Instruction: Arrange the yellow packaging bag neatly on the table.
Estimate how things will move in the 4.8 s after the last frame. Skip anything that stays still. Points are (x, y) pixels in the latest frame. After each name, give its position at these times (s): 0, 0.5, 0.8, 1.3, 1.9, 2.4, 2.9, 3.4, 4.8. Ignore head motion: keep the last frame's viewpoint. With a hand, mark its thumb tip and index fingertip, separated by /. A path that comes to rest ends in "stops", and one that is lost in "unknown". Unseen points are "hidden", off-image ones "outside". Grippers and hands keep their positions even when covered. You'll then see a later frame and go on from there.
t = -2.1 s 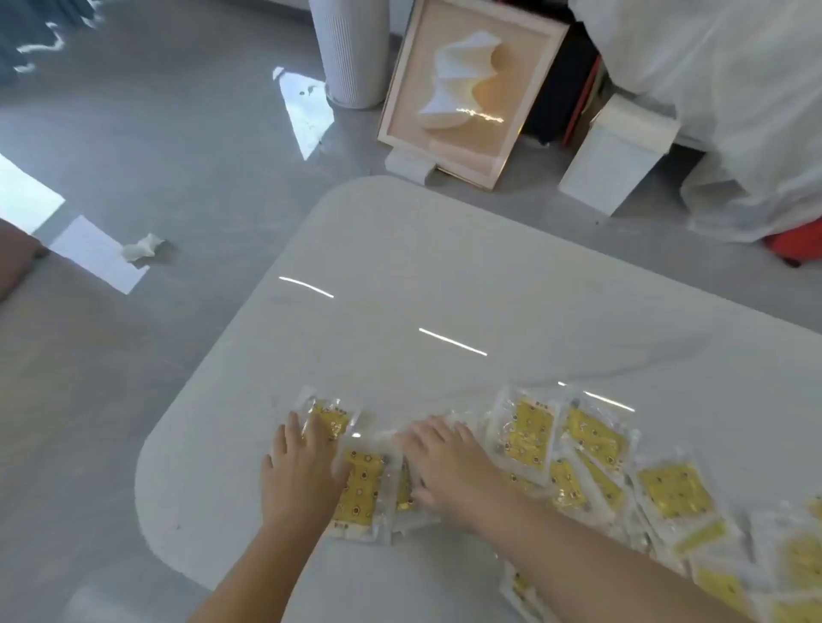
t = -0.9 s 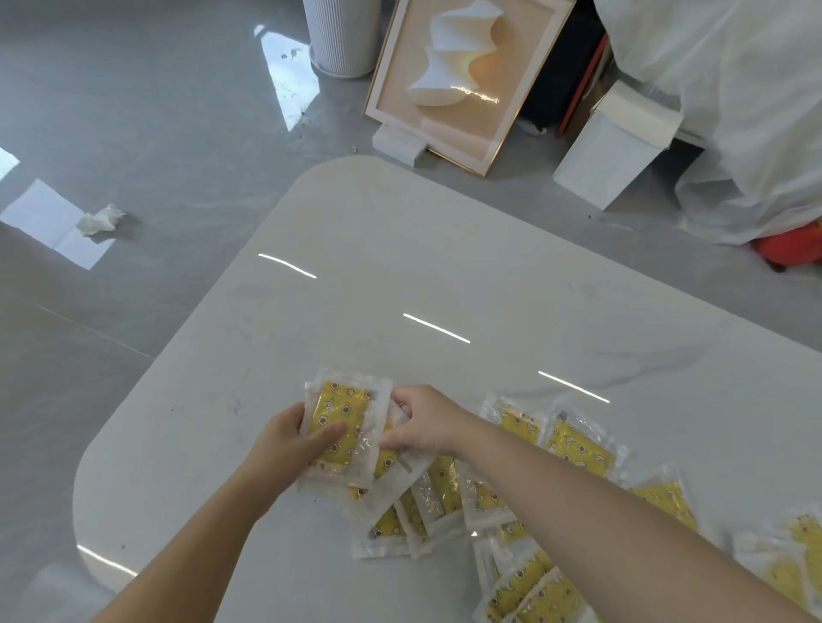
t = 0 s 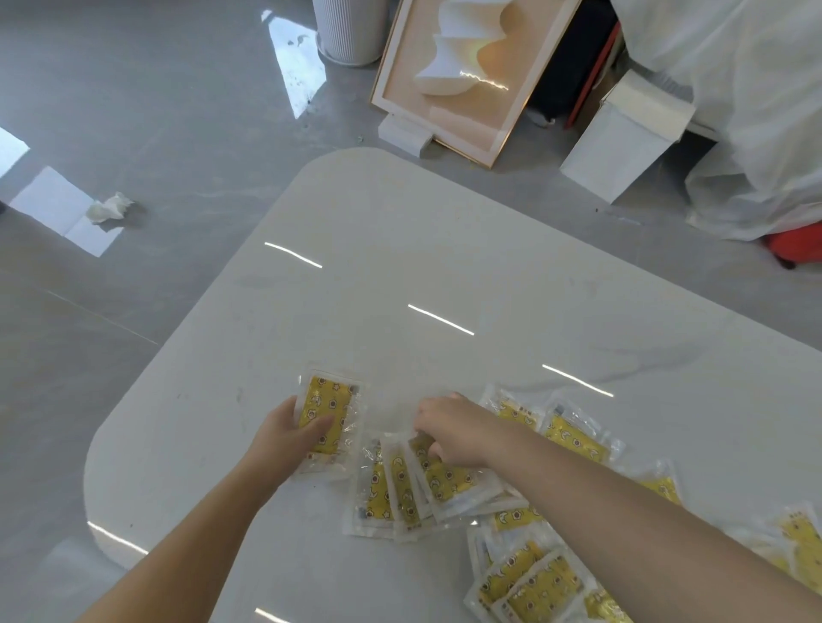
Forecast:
yellow packets in clear wrappers: (326, 415) (345, 311) (402, 261) (424, 245) stops
yellow packets in clear wrappers: (443, 471) (451, 287) (491, 250) (503, 259) stops
yellow packets in clear wrappers: (403, 488) (403, 488) (403, 488) (403, 488) (416, 484) (388, 477) (388, 474) (401, 463) (498, 300)
yellow packets in clear wrappers: hidden (503, 431) (503, 431) (503, 431) (493, 448) (493, 455) (478, 458) (501, 456) (560, 302)
left hand: (331, 416)/(331, 410) (352, 313)/(333, 308) (406, 256)/(375, 247) (374, 372)/(370, 364) (427, 483)/(349, 436) (388, 478)/(372, 467) (385, 474)/(384, 457) (403, 472)/(398, 455) (536, 488)/(516, 456)
right hand: (426, 444)/(427, 440) (467, 281)/(479, 288) (500, 254)/(507, 255) (466, 361)/(462, 362) (512, 445)/(467, 413) (524, 434)/(503, 432) (496, 428)/(483, 444) (509, 429)/(497, 435) (585, 446)/(580, 425)

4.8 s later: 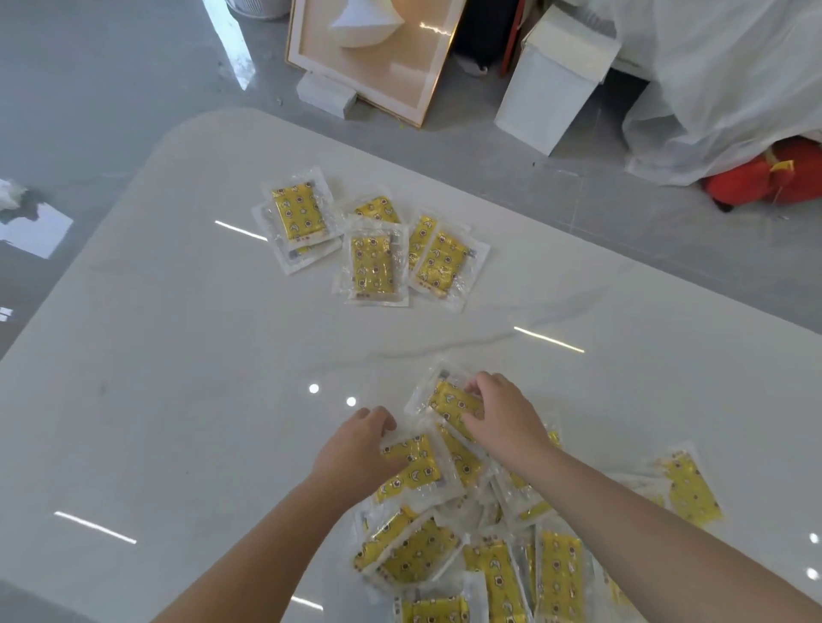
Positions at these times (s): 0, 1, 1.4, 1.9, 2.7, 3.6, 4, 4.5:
yellow packets in clear wrappers: (410, 466) (354, 456) (341, 507) (395, 551) (405, 534) (403, 284) (390, 282) (389, 280)
yellow packets in clear wrappers: (456, 405) (458, 388) (424, 437) (424, 428) (405, 453) (491, 280) (499, 273) (503, 285)
left hand: (409, 453)/(396, 423) (364, 442)/(352, 443) (361, 498)/(354, 493) (406, 550)/(404, 525) (404, 522)/(402, 522) (407, 260)/(400, 266) (370, 261)/(353, 244) (392, 442)/(388, 423)
right hand: (464, 407)/(463, 386) (462, 395)/(472, 386) (435, 443)/(450, 438) (435, 431)/(441, 414) (414, 461)/(432, 448) (496, 281)/(504, 273) (520, 302)/(517, 285) (476, 441)/(463, 422)

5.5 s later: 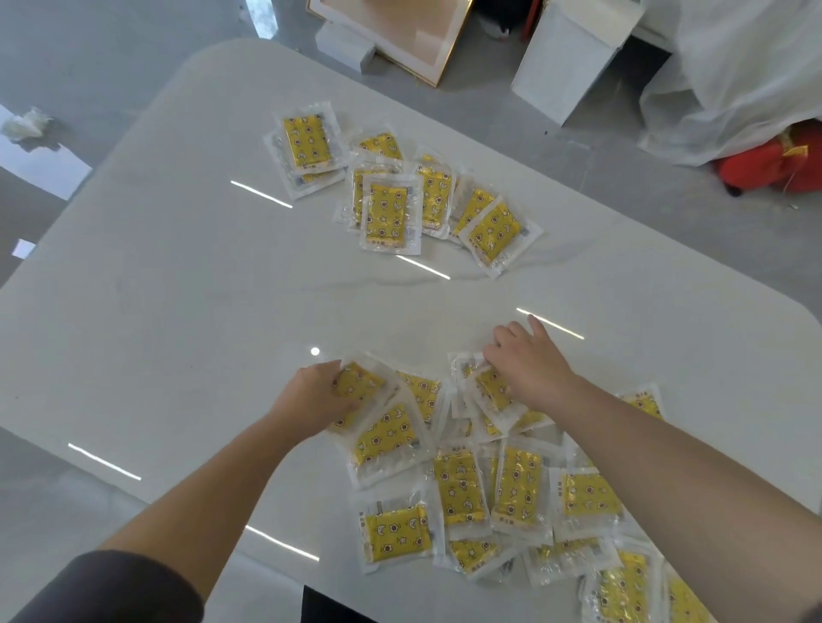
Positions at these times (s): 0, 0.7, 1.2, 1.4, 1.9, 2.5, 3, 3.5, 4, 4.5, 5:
yellow packets in clear wrappers: (356, 392) (310, 378) (285, 358) (279, 339) (394, 263) (482, 227) (517, 237) stops
yellow packets in clear wrappers: (385, 434) (375, 433) (370, 440) (376, 391) (536, 275) (575, 267) stops
yellow packets in clear wrappers: hidden hidden hidden hidden (411, 397) (411, 397) (411, 397) (420, 394) (410, 394) (406, 418) (406, 439)
yellow packets in clear wrappers: hidden hidden (513, 404) (513, 404) (513, 404) (513, 404) (513, 404) (499, 408) (505, 408) (498, 397) (499, 391)
left hand: (352, 401)/(351, 394) (320, 381)/(310, 368) (298, 362)/(291, 348) (292, 343)/(285, 328) (411, 265)/(403, 249) (512, 224)/(473, 217) (510, 239)/(476, 219) (432, 411)/(424, 357) (407, 401)/(401, 395) (409, 418)/(401, 418) (414, 439)/(407, 436)
right hand: (515, 373)/(488, 355) (411, 414)/(404, 406) (392, 422)/(380, 422) (388, 397)/(398, 382) (526, 261)/(538, 261) (601, 268)/(609, 277) (586, 298)/(586, 289) (509, 405)/(494, 360) (514, 411)/(506, 396) (508, 394)/(498, 381) (511, 385)/(506, 380)

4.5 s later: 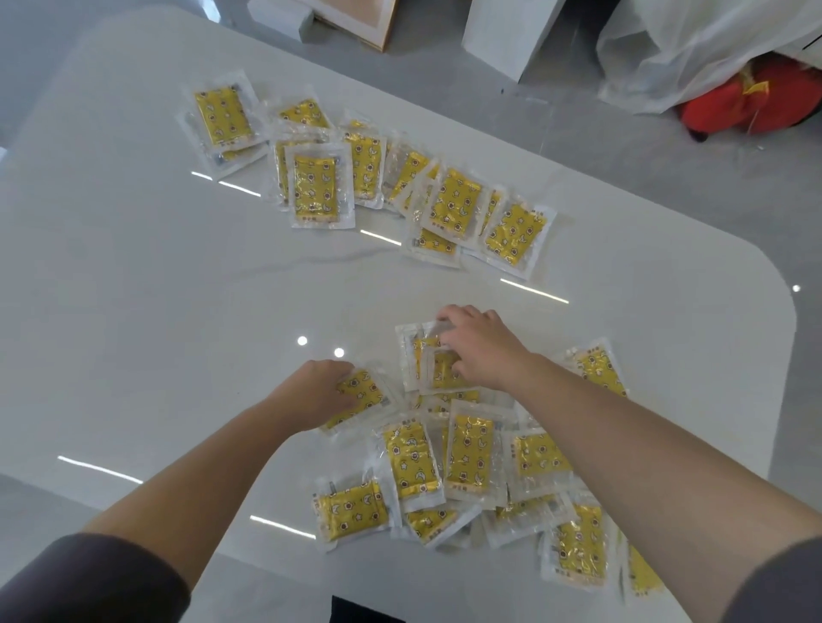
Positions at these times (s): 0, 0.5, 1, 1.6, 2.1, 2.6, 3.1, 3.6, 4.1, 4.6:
yellow packets in clear wrappers: (352, 397) (353, 418) (354, 487) (356, 398) (425, 216) (419, 214) (482, 213) stops
yellow packets in clear wrappers: (447, 366) (446, 360) (441, 376) (449, 352) (516, 267) (548, 256) (555, 241) stops
yellow packets in clear wrappers: hidden hidden hidden hidden (469, 451) (469, 451) (469, 451) (473, 453) (466, 438) (461, 419)
left hand: (353, 396)/(344, 397) (360, 417)/(353, 414) (348, 487)/(355, 470) (346, 396)/(341, 399) (432, 203)/(412, 197) (424, 196)/(404, 185) (443, 268)/(427, 256) (473, 422)/(462, 395) (467, 430)/(450, 421) (454, 408)/(460, 386)
right hand: (454, 362)/(445, 351) (454, 353)/(449, 349) (451, 374)/(457, 370) (448, 342)/(457, 330) (526, 253)/(536, 252) (559, 239)/(576, 245) (559, 303)/(557, 302) (560, 410)/(553, 370) (565, 392)/(572, 390) (567, 397)/(564, 384)

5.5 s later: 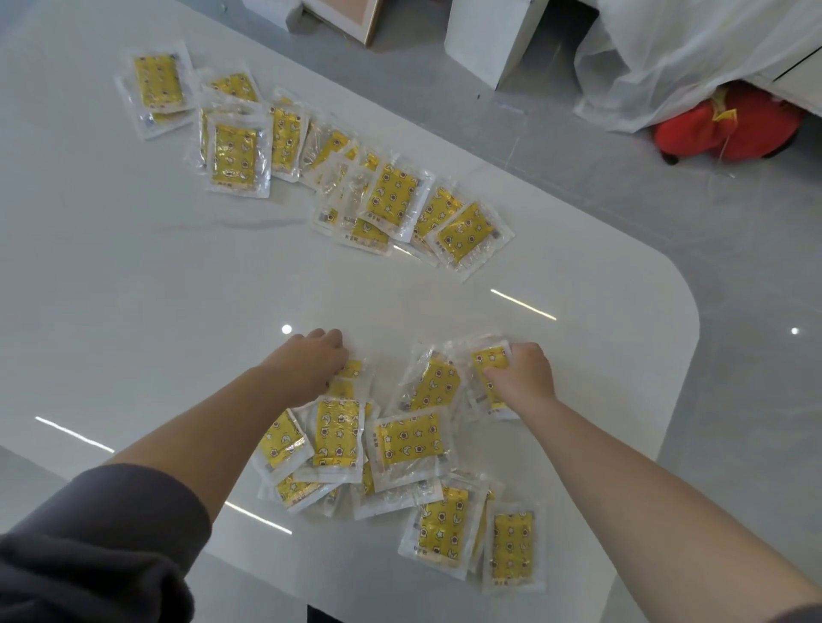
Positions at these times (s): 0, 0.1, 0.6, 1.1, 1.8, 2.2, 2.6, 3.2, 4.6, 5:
yellow packets in clear wrappers: (340, 378) (340, 379) (344, 371) (341, 311) (364, 179) (319, 198) (301, 150) stops
yellow packets in clear wrappers: (492, 376) (493, 376) (502, 376) (517, 352) (483, 217) (446, 238) (401, 195) stops
yellow packets in clear wrappers: hidden hidden hidden hidden hidden (338, 429) (338, 429) (344, 435) (412, 448) (324, 322)
yellow packets in clear wrappers: (435, 384) (435, 384) (435, 384) (435, 384) (435, 384) (435, 384) (435, 384) (429, 382) (473, 354) (423, 281)
left hand: (326, 371)/(338, 363) (324, 366)/(346, 354) (326, 354)/(342, 349) (329, 306)/(319, 297) (370, 175)/(352, 160) (304, 180)/(300, 181) (298, 283)/(294, 287) (354, 451)/(363, 377) (418, 423)/(416, 420) (319, 302)/(298, 311)
right hand: (492, 372)/(505, 373) (495, 371)/(501, 370) (499, 370)/(511, 372) (512, 341)/(518, 330) (472, 201)/(483, 204) (439, 225)/(439, 224) (410, 309)/(409, 309) (429, 381)/(464, 356) (499, 356)/(502, 358) (446, 284)/(450, 285)

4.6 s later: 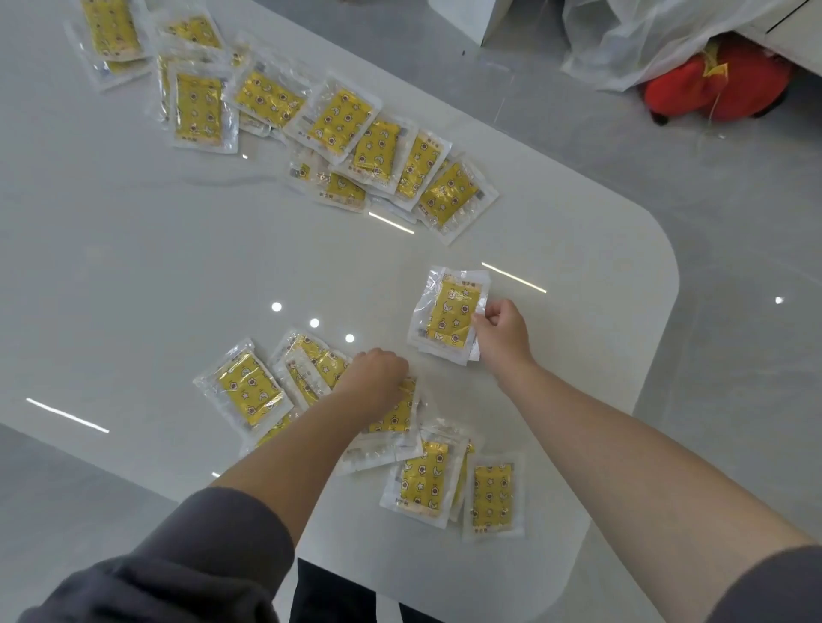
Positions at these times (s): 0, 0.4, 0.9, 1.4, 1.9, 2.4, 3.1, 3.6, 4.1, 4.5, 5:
yellow packets in clear wrappers: (392, 405) (299, 280) (179, 145) (144, 38) stops
yellow packets in clear wrappers: (452, 312) (399, 236) (289, 152) (216, 63) (216, 67) (216, 67) (216, 67) (216, 67) (216, 67) hidden hidden
yellow packets in clear wrappers: (249, 387) (249, 387) (249, 387) (249, 387) (249, 387) (256, 396) (269, 420) (267, 420) (222, 266) (185, 90) (192, 70)
yellow packets in clear wrappers: (326, 365) (326, 365) (326, 365) (326, 365) (326, 365) (324, 361) (325, 362) (319, 383) (350, 269) (289, 137) (268, 93)
left hand: (397, 380)/(396, 378) (291, 257)/(270, 267) (159, 119)/(142, 124) (117, 35)/(101, 28) (161, 173)/(156, 159) (247, 400)/(277, 355) (230, 433)/(253, 412) (243, 416)/(279, 398) (238, 248)/(244, 234) (181, 70)/(173, 70) (164, 44)/(153, 35)
right hand: (478, 313)/(481, 315) (423, 238)/(426, 239) (311, 158)/(317, 159) (235, 76)/(236, 79) (255, 213)/(251, 218) (322, 367)/(330, 350) (305, 373)/(335, 352) (323, 370)/(333, 363) (365, 261)/(373, 259) (303, 123)/(311, 126) (296, 97)/(286, 86)

